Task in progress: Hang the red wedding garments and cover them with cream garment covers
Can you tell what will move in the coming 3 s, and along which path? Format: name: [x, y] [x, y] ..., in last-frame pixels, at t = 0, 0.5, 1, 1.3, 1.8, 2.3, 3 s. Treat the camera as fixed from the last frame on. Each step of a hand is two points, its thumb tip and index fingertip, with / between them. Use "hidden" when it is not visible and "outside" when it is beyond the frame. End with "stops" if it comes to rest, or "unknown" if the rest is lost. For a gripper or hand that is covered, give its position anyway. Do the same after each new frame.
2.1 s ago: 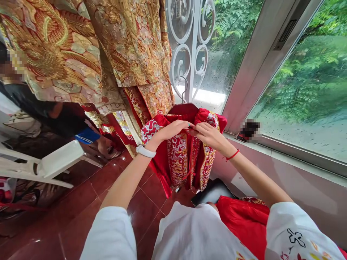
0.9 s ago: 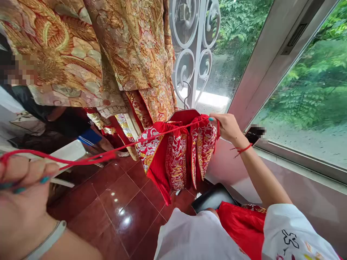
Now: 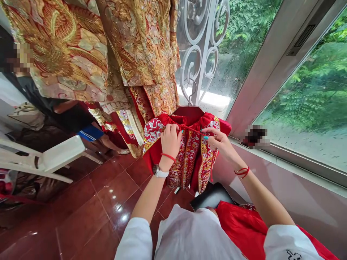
left hand: [180, 134]/[180, 133] [180, 135]/[179, 135] [185, 133]/[179, 137] [174, 126]/[168, 131] [177, 135]/[180, 127] [183, 127]/[190, 123] [172, 125]/[173, 128]
right hand: [205, 139]/[201, 136] [203, 141]/[197, 141] [210, 137]/[204, 136] [215, 117]/[212, 116] [212, 127]/[209, 128] [184, 128]/[182, 130] [205, 120]/[201, 125]

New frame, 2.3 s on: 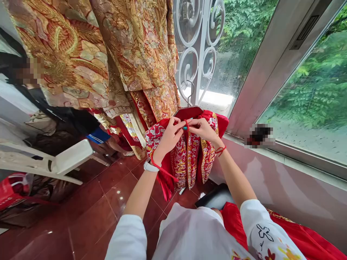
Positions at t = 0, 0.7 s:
left hand: [183, 128]/[190, 124] [172, 127]/[173, 130]
right hand: [184, 129]/[182, 131] [204, 120]/[201, 125]

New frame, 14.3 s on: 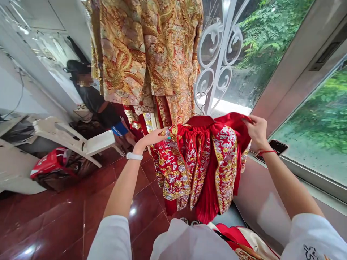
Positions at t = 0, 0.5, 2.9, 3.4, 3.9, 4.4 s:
red jacket with gold embroidery: [209, 155] [210, 151] [191, 145] [193, 144] [193, 148] [200, 150]
right hand: [244, 120]/[242, 123] [256, 141]/[246, 134] [220, 163]/[219, 151] [211, 164]/[207, 152] [211, 175]/[210, 163] [203, 180]/[205, 182]

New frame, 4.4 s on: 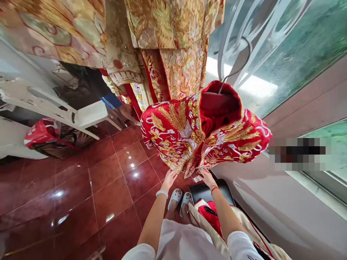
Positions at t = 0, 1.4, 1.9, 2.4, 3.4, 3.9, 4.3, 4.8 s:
red jacket with gold embroidery: [202, 137] [196, 143] [195, 143] [196, 144] [197, 145] [197, 144] stops
left hand: [176, 170]/[173, 169] [199, 205]/[195, 205] unknown
right hand: [201, 171]/[203, 171] [207, 201]/[206, 198] [199, 201]/[199, 195] [193, 201]/[191, 191] [188, 201]/[189, 191] [189, 192]/[190, 186] [188, 193]/[188, 197] [187, 194]/[190, 199]

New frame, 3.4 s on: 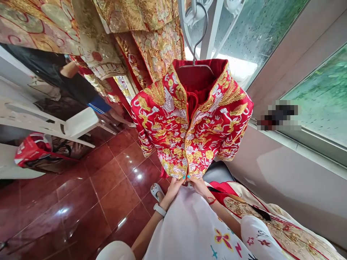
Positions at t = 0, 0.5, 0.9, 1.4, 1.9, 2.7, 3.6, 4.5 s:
left hand: [186, 178]/[183, 174] [186, 176]/[183, 174] [187, 177]/[184, 175] [187, 178]/[185, 175] [186, 176]/[182, 173] [152, 155]/[151, 152] [132, 124]/[130, 119] [163, 141]/[159, 139]
right hand: [188, 177]/[188, 171] [188, 170]/[188, 166] [188, 173]/[189, 177] [187, 174]/[191, 178] [187, 163]/[190, 168] [232, 102]/[234, 99] [240, 79]/[231, 90] [230, 110]/[243, 98]

